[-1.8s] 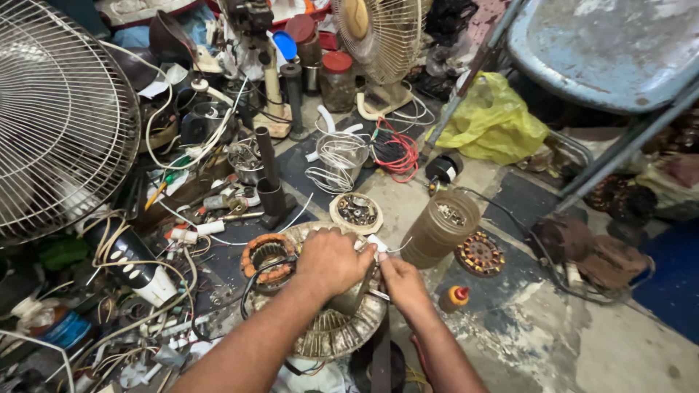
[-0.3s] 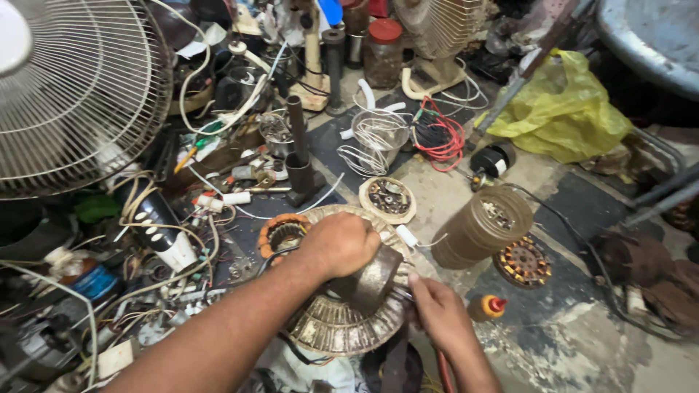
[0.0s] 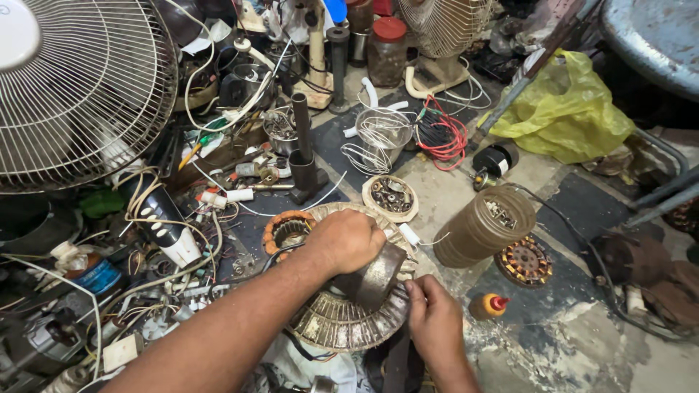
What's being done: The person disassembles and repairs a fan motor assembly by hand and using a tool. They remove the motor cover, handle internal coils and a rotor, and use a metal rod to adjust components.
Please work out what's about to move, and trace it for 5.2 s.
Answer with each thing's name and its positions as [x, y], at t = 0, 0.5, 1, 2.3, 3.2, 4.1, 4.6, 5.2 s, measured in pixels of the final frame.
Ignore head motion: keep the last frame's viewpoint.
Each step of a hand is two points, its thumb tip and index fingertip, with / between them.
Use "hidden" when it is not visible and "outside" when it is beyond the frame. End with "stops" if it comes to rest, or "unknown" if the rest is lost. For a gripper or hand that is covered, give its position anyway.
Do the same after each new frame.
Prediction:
right hand: [411, 284]/[416, 293] [410, 287]/[405, 307] [408, 263]/[410, 258] [414, 260]/[418, 251] [419, 257]/[419, 255] [423, 255]/[424, 253] [433, 253]/[427, 255] [409, 266]/[413, 263]

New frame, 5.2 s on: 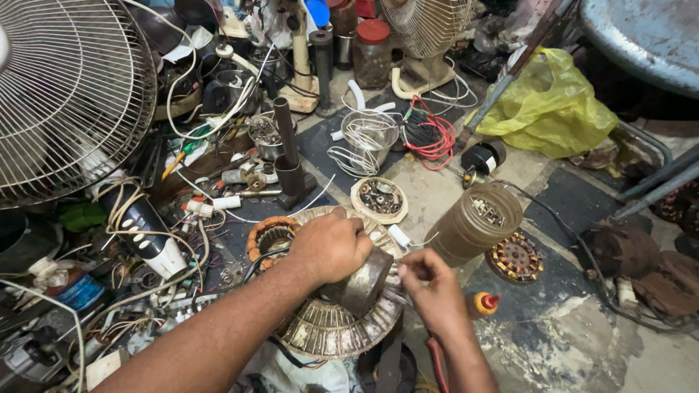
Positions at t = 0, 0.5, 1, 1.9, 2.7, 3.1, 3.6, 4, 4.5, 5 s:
dark motor housing with stator coil and wires: [342, 285] [342, 285] [343, 284] [341, 279] [334, 269] [334, 271] [336, 269] stops
left hand: [365, 238]/[355, 235] [367, 237]/[354, 236] [366, 236]/[355, 235] [362, 235]/[354, 235] [347, 222]/[327, 220] [349, 222]/[327, 236] [336, 233]/[334, 233] [338, 232]/[337, 232] [337, 233]/[336, 233] [326, 232]/[329, 228]

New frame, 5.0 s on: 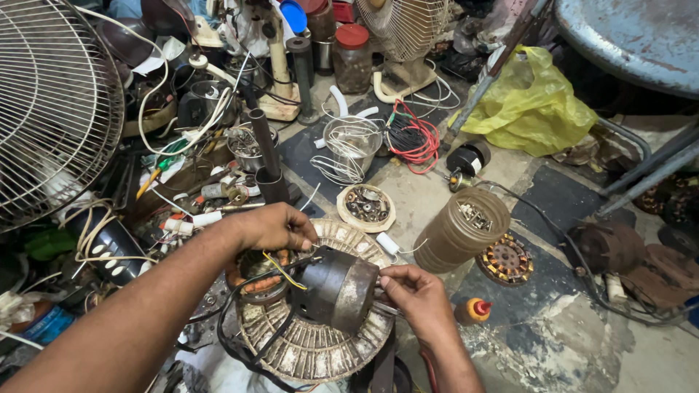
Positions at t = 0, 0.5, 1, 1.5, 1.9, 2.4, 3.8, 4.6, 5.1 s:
metal rotor with shaft: [386, 309] [386, 309] [386, 309] [386, 309] [386, 309] [386, 309] [385, 309] [389, 293] [389, 291]
left hand: [308, 248]/[312, 243] [302, 242]/[298, 240] [256, 388]/[268, 357] outside outside [213, 321]/[216, 317] [303, 374]/[277, 312] [298, 370]/[289, 304] [299, 357]/[291, 305]
right hand: [385, 282]/[383, 277] [385, 280]/[383, 275] [380, 315]/[377, 317] outside outside/[331, 391] [377, 332]/[374, 332] [364, 334]/[366, 325] [372, 322]/[369, 330] [374, 317]/[368, 329]

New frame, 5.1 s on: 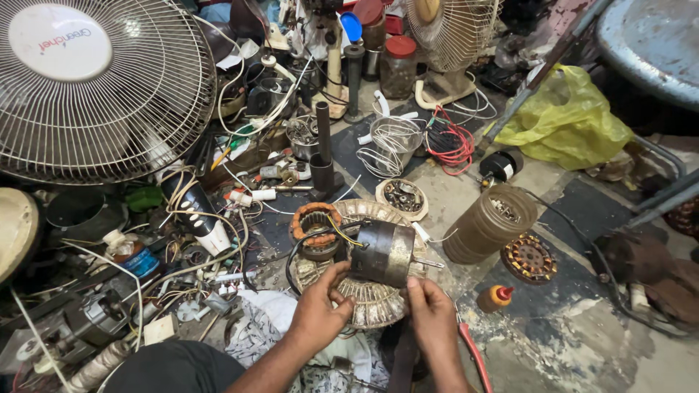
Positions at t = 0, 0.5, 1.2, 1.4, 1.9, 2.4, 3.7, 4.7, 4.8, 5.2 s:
red-handled pliers: [467, 340] [467, 340] [467, 340] [467, 340] [467, 340] [467, 340] hidden [440, 349] [415, 348] [436, 341]
right hand: [412, 283]/[405, 293] [410, 288]/[411, 287] [409, 286]/[410, 285] [415, 282]/[413, 292] [415, 289]/[417, 281] [416, 286]/[415, 288] [418, 294]/[418, 283] [440, 339]/[434, 342] [413, 358]/[418, 353] [423, 349]/[444, 347]

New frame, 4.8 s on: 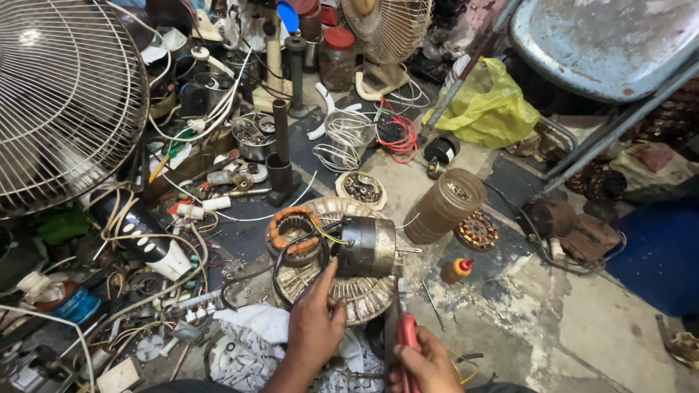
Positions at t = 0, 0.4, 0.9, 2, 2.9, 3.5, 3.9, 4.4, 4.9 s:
red-handled pliers: [406, 333] [420, 321] [413, 310] [423, 336] stops
left hand: [342, 304]/[332, 258] [338, 293]/[326, 257] [334, 271]/[332, 272] stops
right hand: [405, 342]/[406, 336] [410, 332]/[425, 326] [406, 313]/[423, 316] [399, 276]/[397, 284] [402, 279]/[399, 282] [400, 279]/[397, 281] [405, 279]/[398, 275] [398, 284]/[394, 275] [400, 282]/[396, 280]

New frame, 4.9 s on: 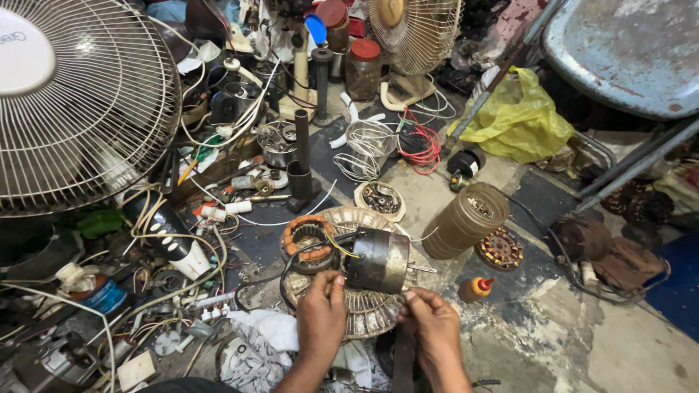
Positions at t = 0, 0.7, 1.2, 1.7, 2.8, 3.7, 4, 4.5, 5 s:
dark motor housing with stator coil and wires: [368, 259] [365, 259] [365, 259] [365, 259] [374, 257] [402, 276] stops
round metal motor end cover: [398, 264] [398, 264] [398, 264] [399, 265] [435, 271] [509, 348] [506, 380] outside outside
metal rotor with shaft: [423, 269] [423, 269] [423, 269] [418, 270] [408, 273] [466, 324] [462, 362] [444, 384] outside
left hand: [339, 279]/[339, 277] [331, 321]/[349, 319] [237, 272]/[242, 270] [260, 292]/[264, 293] [365, 287]/[381, 222] [405, 304]/[423, 239] outside/[491, 353] outside/[475, 381] outside
right hand: [410, 295]/[407, 293] [359, 337]/[359, 324] [413, 294]/[434, 247] [392, 302]/[402, 222] [427, 298]/[433, 242] [497, 384]/[516, 309] outside/[509, 333] outside/[504, 357] outside/[494, 363]

